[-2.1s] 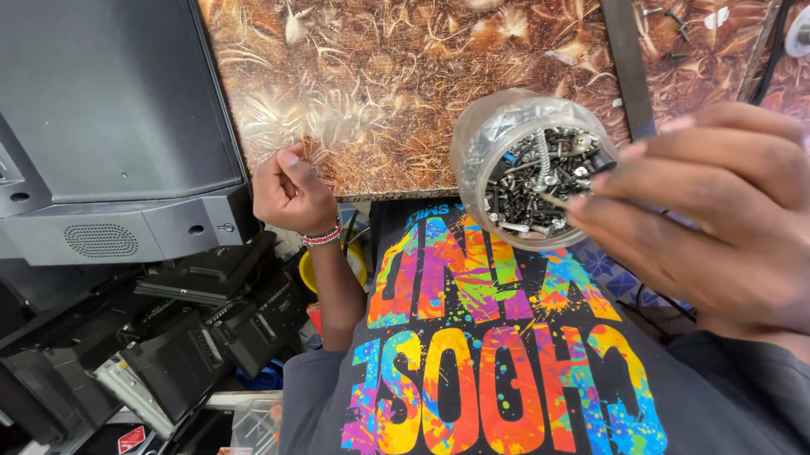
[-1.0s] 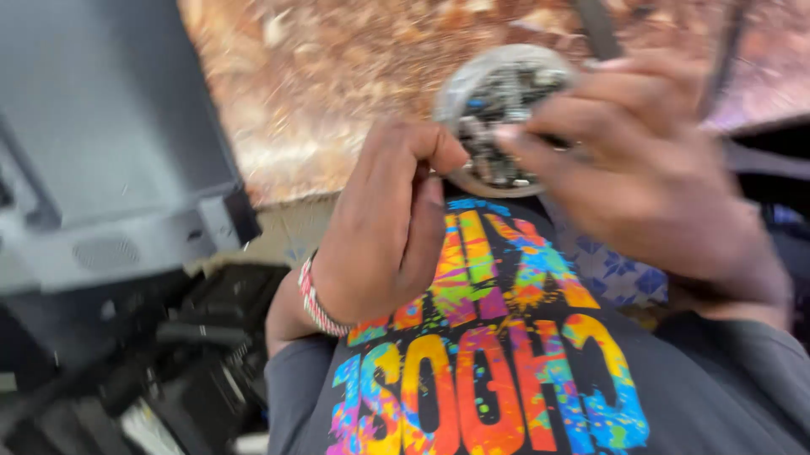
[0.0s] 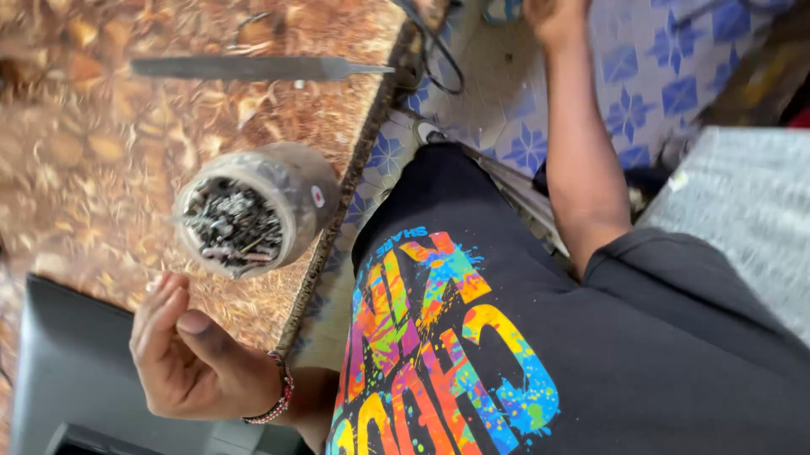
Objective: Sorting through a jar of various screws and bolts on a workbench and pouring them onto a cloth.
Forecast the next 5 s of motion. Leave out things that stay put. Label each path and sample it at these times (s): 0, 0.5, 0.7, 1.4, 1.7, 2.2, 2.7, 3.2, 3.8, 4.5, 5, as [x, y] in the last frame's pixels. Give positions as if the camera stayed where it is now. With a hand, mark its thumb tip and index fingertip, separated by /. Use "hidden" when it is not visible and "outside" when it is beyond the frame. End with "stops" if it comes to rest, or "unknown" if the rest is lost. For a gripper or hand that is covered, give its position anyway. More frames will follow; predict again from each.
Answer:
clear plastic jar of screws: [253, 209] [253, 209] [253, 209] [253, 209] [253, 209] [320, 129] [289, 94] stops
blue cloth: hidden hidden hidden hidden [323, 311] [288, 345] [287, 329] [230, 337] [215, 376] [252, 316] [276, 429]
left hand: [181, 315]/[180, 297] [147, 313]/[176, 296] [187, 306]/[220, 291] [311, 363]/[312, 338] [328, 338]/[327, 316] [270, 424]/[260, 372] [277, 407]/[275, 408] outside outside outside outside
right hand: outside [413, 138]/[410, 136] [412, 152]/[415, 151] [307, 201]/[308, 202] [321, 329]/[305, 322] [297, 183]/[391, 115] [333, 212]/[368, 143] [260, 309]/[234, 271] [207, 359]/[239, 302] [446, 90]/[437, 77] [440, 340]/[427, 311]

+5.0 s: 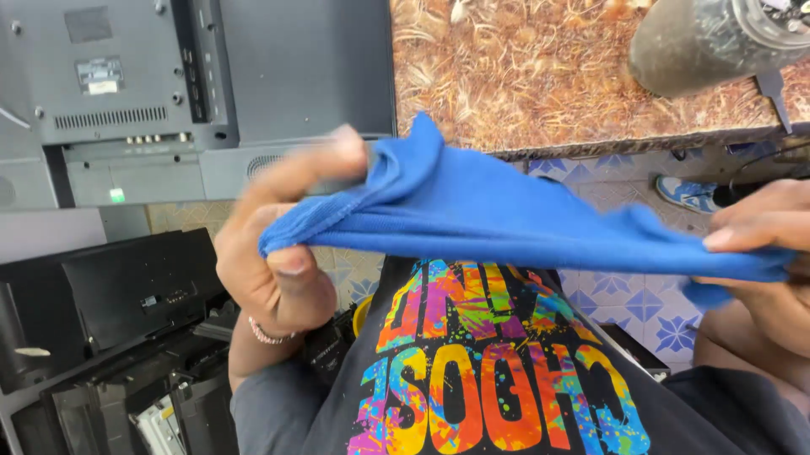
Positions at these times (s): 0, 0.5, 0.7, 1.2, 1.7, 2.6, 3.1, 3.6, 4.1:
clear plastic jar of screws: [715, 40] [715, 40] outside outside [666, 12] [651, 26] [803, 6] [757, 42] [757, 42]
blue cloth: [500, 212] [510, 48] [525, 28] stops
left hand: [289, 245]/[349, 179] outside [542, 13]/outside [773, 29]/outside [658, 13]/[578, 8] outside/[575, 11] outside [577, 34]/[571, 26] [573, 81]/[576, 78]
right hand: [713, 262]/[714, 235] [693, 68]/outside [725, 89]/outside [766, 50]/outside [711, 63]/outside [687, 54]/outside unknown

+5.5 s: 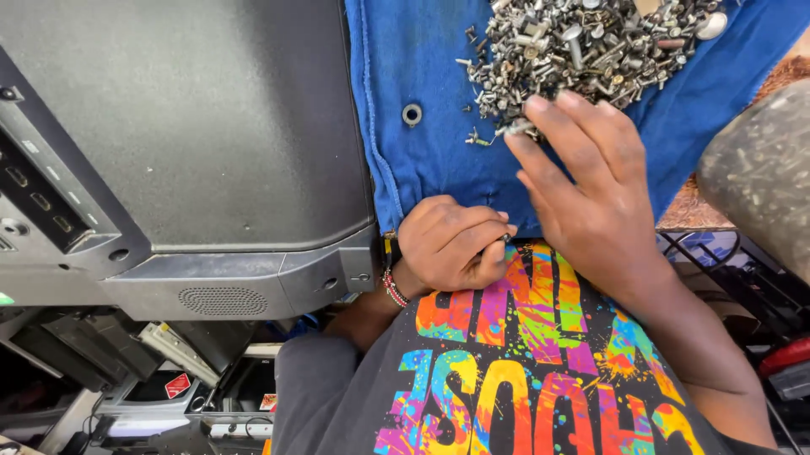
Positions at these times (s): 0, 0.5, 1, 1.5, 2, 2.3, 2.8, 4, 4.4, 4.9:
pile of assorted screws and bolts: [582, 57] [572, 74] [563, 86] [562, 93] [552, 82] [557, 76] [569, 78] [564, 62] [557, 64] [555, 66]
left hand: [500, 246]/[512, 228] [500, 249]/[508, 232] [498, 247]/[506, 231] [497, 248]/[495, 238] [497, 250]/[491, 243] stops
right hand: [526, 166]/[509, 136] [569, 169]/[569, 151] [550, 177]/[557, 151] [605, 172]/[613, 154] [520, 152]/[555, 88] [528, 185]/[534, 140] [589, 169]/[593, 148] [500, 160]/[520, 92] [515, 136]/[547, 53] [542, 112]/[593, 22]

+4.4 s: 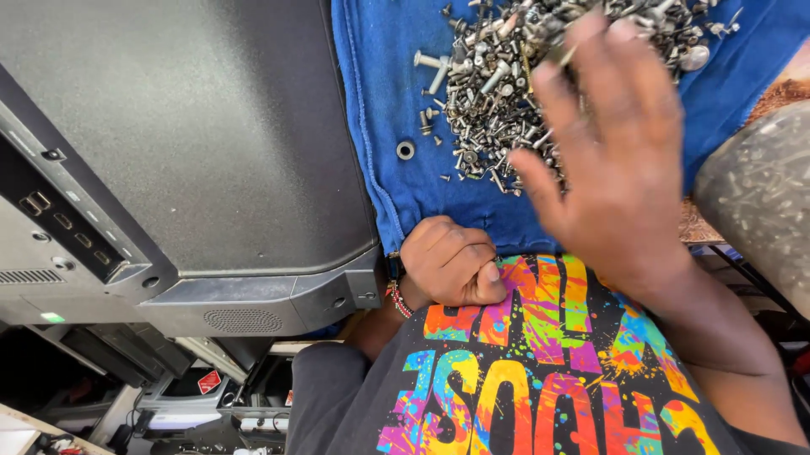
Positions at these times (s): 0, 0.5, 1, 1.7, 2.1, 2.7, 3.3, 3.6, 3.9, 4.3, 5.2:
pile of assorted screws and bolts: [544, 86] [544, 85] [562, 80] [556, 80] [565, 86] [557, 79] [556, 71] [555, 80] [586, 60] [557, 57] [553, 98]
left hand: [495, 270]/[491, 258] [495, 266]/[491, 257] [498, 263]/[493, 255] [495, 265]/[490, 254] [496, 268]/[493, 258] [493, 273]/[493, 259] [487, 276]/[493, 260] [490, 274]/[493, 258] [508, 281]/[510, 257] [510, 282]/[502, 259] [487, 264]/[489, 252]
right hand: [506, 161]/[533, 80] [532, 135]/[577, 46] [556, 227]/[551, 188] [508, 233]/[519, 166] [559, 196]/[587, 126] [537, 137]/[573, 72] [524, 170]/[525, 128] [527, 189]/[531, 154] [462, 165]/[448, 98] [504, 179]/[519, 101] [582, 128]/[597, 117]

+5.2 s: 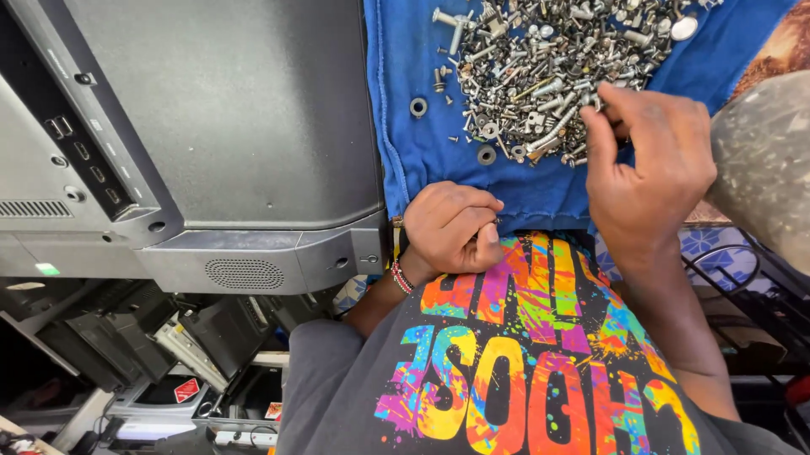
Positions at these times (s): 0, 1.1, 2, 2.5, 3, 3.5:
pile of assorted screws and bolts: [563, 73] [562, 51] stops
left hand: [491, 225]/[494, 222] [518, 229]/[507, 228] [516, 234]/[500, 228] [522, 233]/[510, 225] [522, 236]/[511, 226] [510, 230]/[508, 223]
right hand: [589, 101]/[604, 89] [532, 192]/[570, 130] [547, 206]/[563, 161] [513, 173]/[516, 111] [505, 170]/[511, 115] outside

